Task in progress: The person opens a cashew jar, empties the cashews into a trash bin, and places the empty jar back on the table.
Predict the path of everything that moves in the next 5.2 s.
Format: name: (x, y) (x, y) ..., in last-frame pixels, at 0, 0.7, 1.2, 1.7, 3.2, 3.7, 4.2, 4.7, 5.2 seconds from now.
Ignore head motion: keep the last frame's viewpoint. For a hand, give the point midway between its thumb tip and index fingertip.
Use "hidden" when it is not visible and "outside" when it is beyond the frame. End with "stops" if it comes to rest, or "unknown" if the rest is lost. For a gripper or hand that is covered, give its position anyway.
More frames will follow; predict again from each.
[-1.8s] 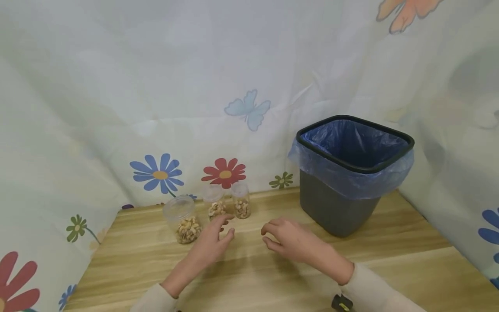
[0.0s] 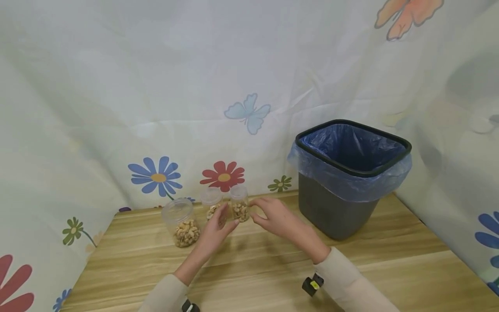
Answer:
left hand: (229, 208) (231, 204) (236, 196) (239, 197) (243, 204) (244, 207) stops
right hand: (245, 208) (246, 202) (245, 200) (243, 196) (231, 197) (232, 197) (233, 196) (238, 199) (237, 200)

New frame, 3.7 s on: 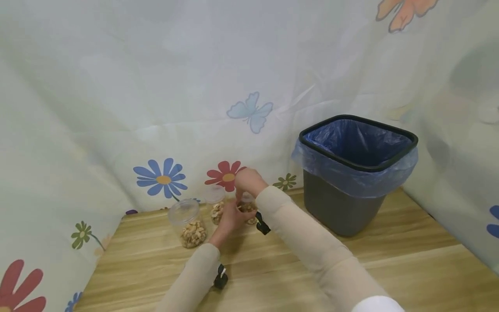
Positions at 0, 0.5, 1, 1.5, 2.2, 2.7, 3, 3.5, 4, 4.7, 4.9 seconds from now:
right hand: (237, 197) (238, 196) (243, 199) (242, 199) (242, 184) (241, 192) (241, 194) stops

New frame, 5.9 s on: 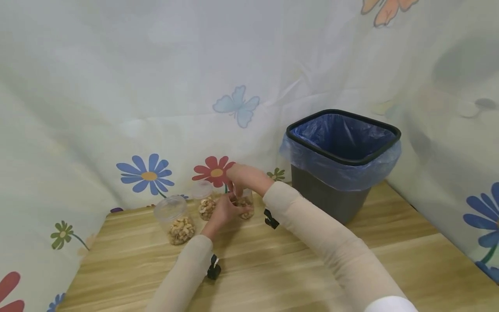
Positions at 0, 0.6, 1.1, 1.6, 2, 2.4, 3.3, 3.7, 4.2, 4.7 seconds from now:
small clear jar lid: hidden hidden hidden hidden hidden (242, 190) (243, 189) (247, 187) (250, 191) (250, 197)
right hand: (231, 193) (233, 192) (228, 190) (231, 191) (231, 193) (233, 195) (238, 191) (243, 190) (242, 193) (242, 199)

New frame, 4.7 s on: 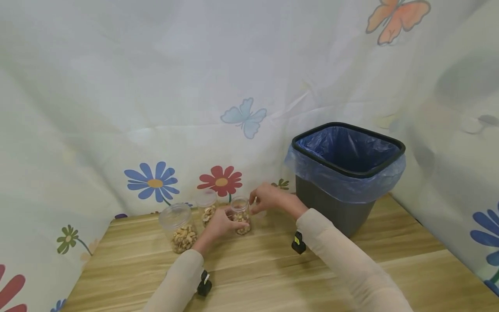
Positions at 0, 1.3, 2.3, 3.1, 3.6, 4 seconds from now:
small clear jar lid: (255, 205) (257, 212) (257, 218) stops
right hand: (246, 208) (251, 211) (253, 215) (260, 184) (281, 170) (315, 141)

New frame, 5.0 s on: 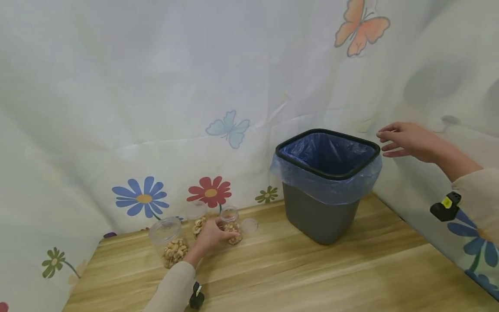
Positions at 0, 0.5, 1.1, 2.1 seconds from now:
small clear cashew jar: (231, 226) (231, 226) (233, 225) (256, 133)
left hand: (232, 227) (232, 226) (235, 225) (253, 136)
right hand: (369, 134) (361, 148) stops

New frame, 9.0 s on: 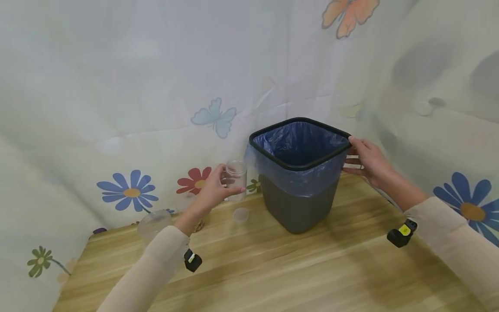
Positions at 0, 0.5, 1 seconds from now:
small clear cashew jar: (235, 180) (227, 204) (223, 205)
left hand: (236, 180) (227, 202) (222, 202)

